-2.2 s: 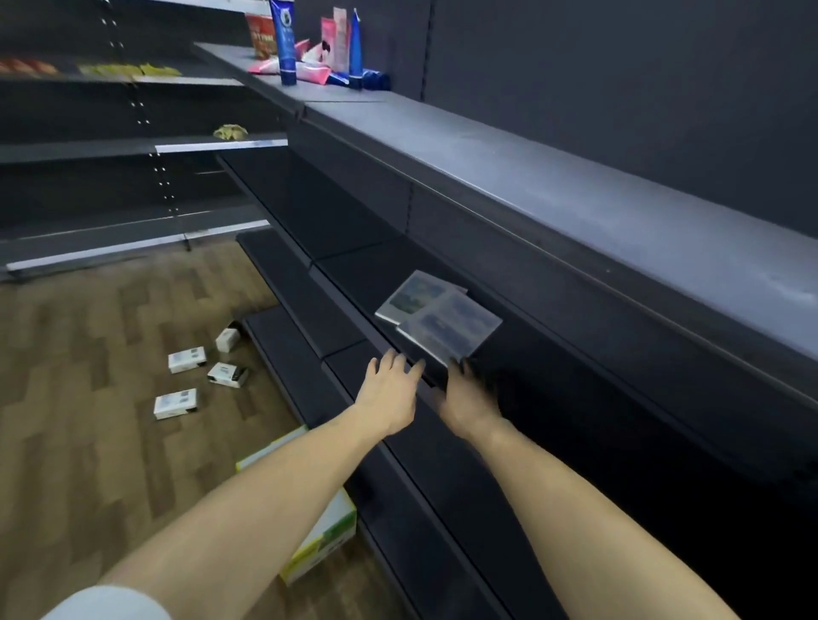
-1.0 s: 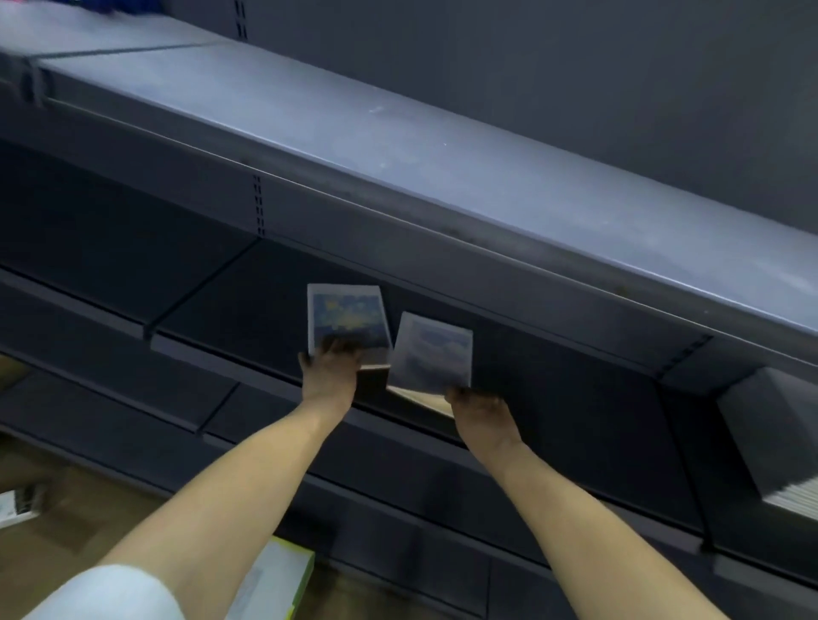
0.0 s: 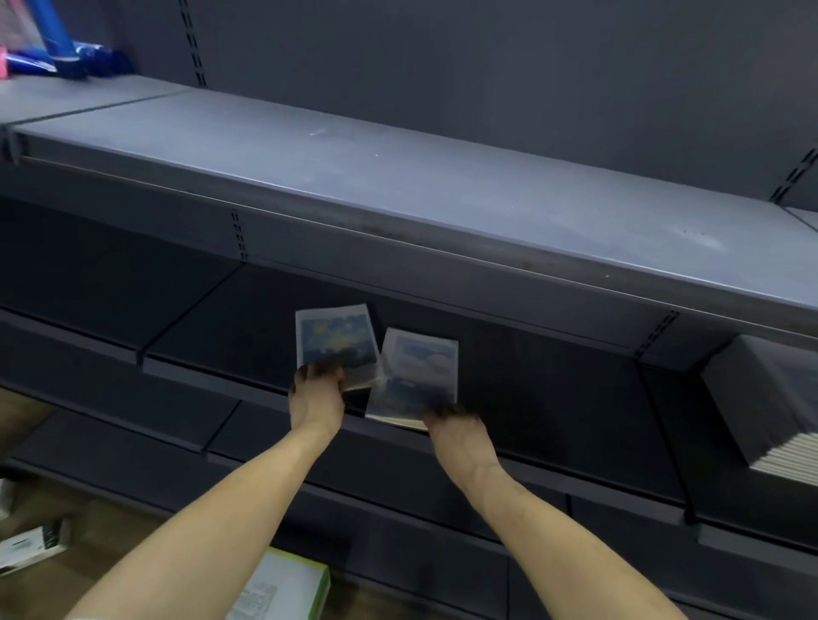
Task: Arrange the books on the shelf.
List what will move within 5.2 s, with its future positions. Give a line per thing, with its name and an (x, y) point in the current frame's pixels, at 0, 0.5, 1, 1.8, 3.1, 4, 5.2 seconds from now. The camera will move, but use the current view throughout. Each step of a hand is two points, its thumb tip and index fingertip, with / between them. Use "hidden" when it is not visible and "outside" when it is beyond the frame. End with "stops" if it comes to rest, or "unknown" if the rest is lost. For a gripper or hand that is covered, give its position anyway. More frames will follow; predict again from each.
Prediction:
blue notebook with yellow stars: (337, 345) (336, 360) (389, 363) (439, 373) (561, 498) outside outside
pale blue notebook with clouds: (414, 377) (434, 377) (445, 378) hidden hidden hidden hidden
left hand: (336, 381)/(337, 374) (336, 421)/(330, 375) (357, 426)/(382, 400) (425, 425)/(444, 393) (500, 565)/(536, 507) outside outside
right hand: (457, 464)/(445, 445) (492, 453)/(476, 431) (450, 420)/(472, 372) (427, 423)/(465, 370) (561, 569)/(597, 506) outside outside

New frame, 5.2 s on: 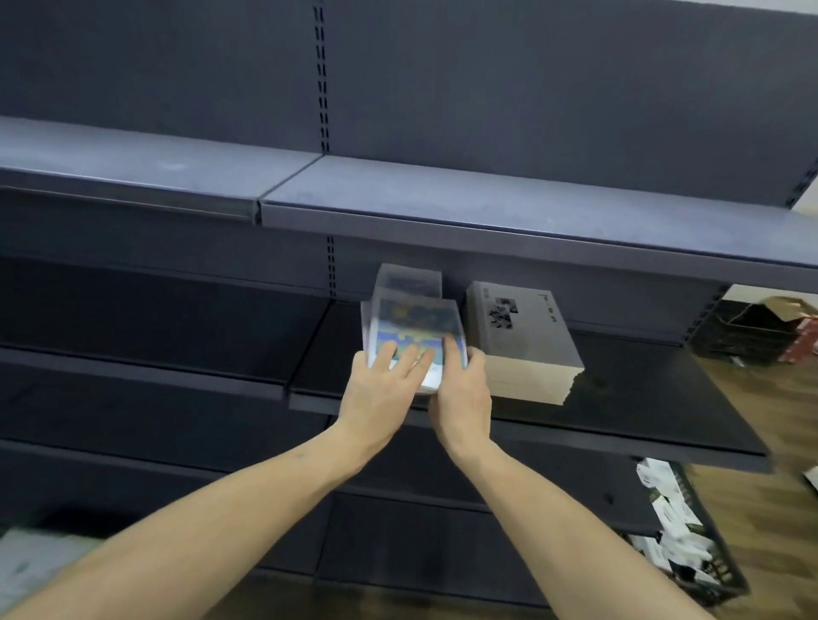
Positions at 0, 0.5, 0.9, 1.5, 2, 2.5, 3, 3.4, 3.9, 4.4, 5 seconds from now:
blue notebook with yellow stars: (415, 340) (413, 327) (411, 306) (408, 284) stops
left hand: (391, 375)/(414, 355) (379, 361)/(407, 328) (391, 350)/(386, 304) (390, 317)/(391, 283) (389, 317)/(386, 284) (380, 315)/(382, 282) (382, 332)/(379, 285) (382, 327)/(382, 281) (381, 348)/(390, 295) (382, 349)/(389, 296) (366, 400)/(370, 356)
right hand: (437, 393)/(450, 337) (423, 373)/(436, 339) (402, 342)/(432, 307) (408, 319)/(427, 292) (406, 318)/(438, 292) (405, 312)/(427, 289) (413, 348)/(423, 294) (411, 353)/(419, 297) (427, 353)/(414, 306) (416, 356)/(413, 302) (393, 407)/(396, 346)

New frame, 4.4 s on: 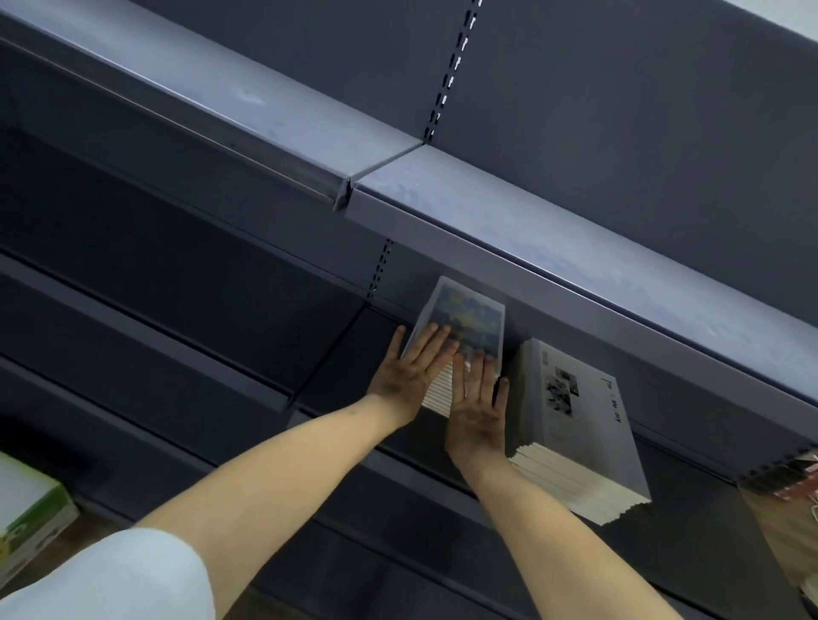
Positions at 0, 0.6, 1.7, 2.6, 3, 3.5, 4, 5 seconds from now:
left hand: (416, 391)/(448, 336) (387, 461)/(407, 406) (346, 504)/(385, 440) (438, 369)/(431, 321) (432, 374)/(429, 324) (436, 379)/(442, 329) (435, 352)/(443, 326) (423, 377)/(439, 334)
right hand: (453, 413)/(476, 355) (416, 478)/(442, 405) (383, 546)/(429, 469) (452, 379)/(494, 350) (459, 382)/(496, 354) (457, 390)/(500, 356) (455, 391)/(501, 362) (450, 405)/(501, 370)

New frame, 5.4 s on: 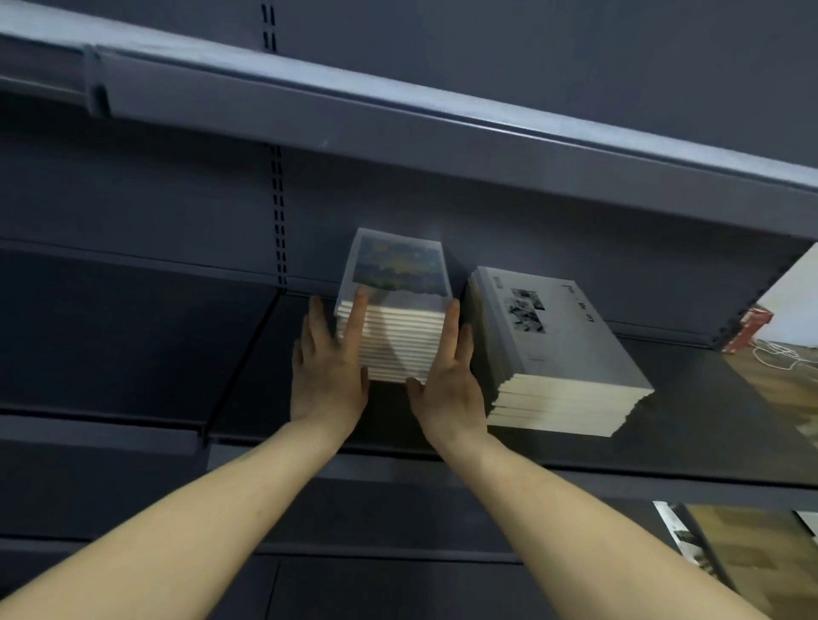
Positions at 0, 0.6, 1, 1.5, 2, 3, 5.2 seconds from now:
left hand: (365, 364)/(358, 285) (550, 410)/(542, 339) (545, 388)/(529, 341) (532, 397)/(518, 336) (516, 400)/(525, 338) outside/(458, 596) (368, 342)/(358, 269)
right hand: (413, 372)/(460, 302) (603, 418)/(621, 356) (598, 409)/(618, 357) (598, 411)/(635, 358) (591, 424)/(630, 361) outside/(686, 566) (422, 349)/(449, 283)

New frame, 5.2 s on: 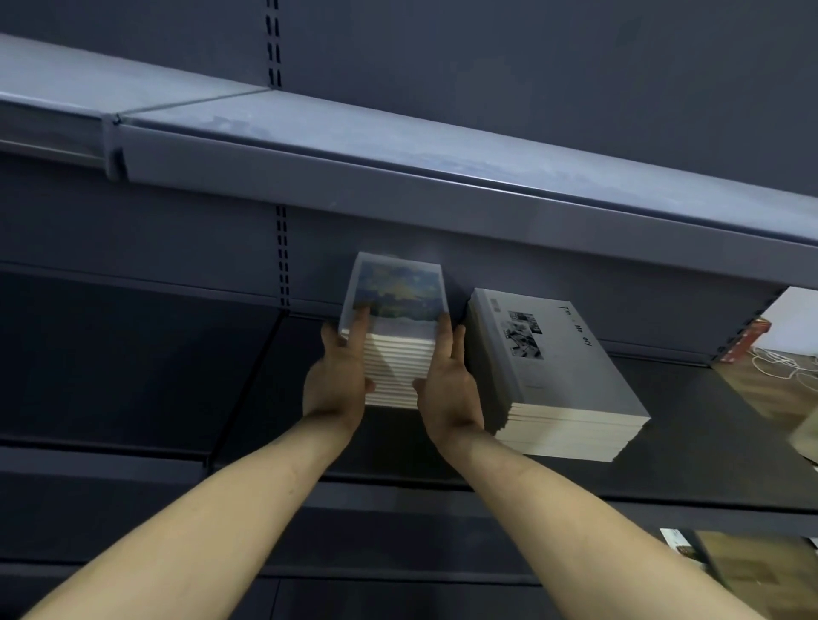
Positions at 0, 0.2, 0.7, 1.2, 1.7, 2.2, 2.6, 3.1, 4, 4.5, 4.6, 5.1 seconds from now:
left hand: (371, 369)/(361, 299) (369, 371)/(354, 292) (369, 369)/(355, 287) (369, 366)/(345, 291) (374, 389)/(340, 304) (376, 378)/(348, 304) (363, 407)/(375, 324) (462, 569)/(467, 465) (550, 440)/(528, 379) (569, 383)/(531, 323) (571, 388)/(527, 333) (532, 333)/(517, 314)
right hand: (424, 375)/(450, 312) (423, 376)/(456, 313) (418, 376)/(441, 309) (417, 375)/(449, 306) (401, 386)/(452, 321) (408, 393)/(445, 327) (447, 433)/(439, 354) (584, 564)/(574, 455) (598, 460)/(597, 385) (575, 438)/(590, 351) (568, 445)/(584, 345) (554, 437)/(561, 342)

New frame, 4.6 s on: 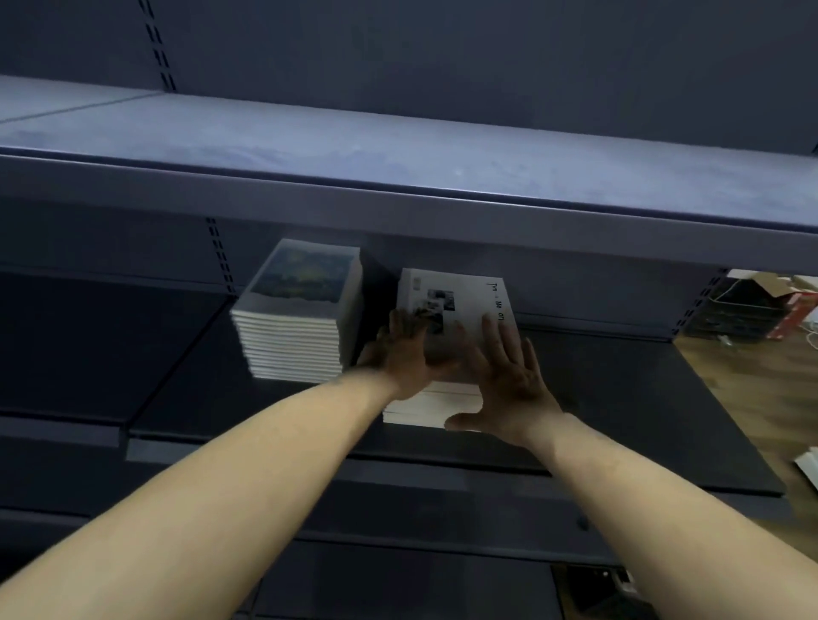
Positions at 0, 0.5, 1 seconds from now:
left hand: (457, 363)/(428, 311) (438, 310)/(432, 293) (438, 293)/(433, 289)

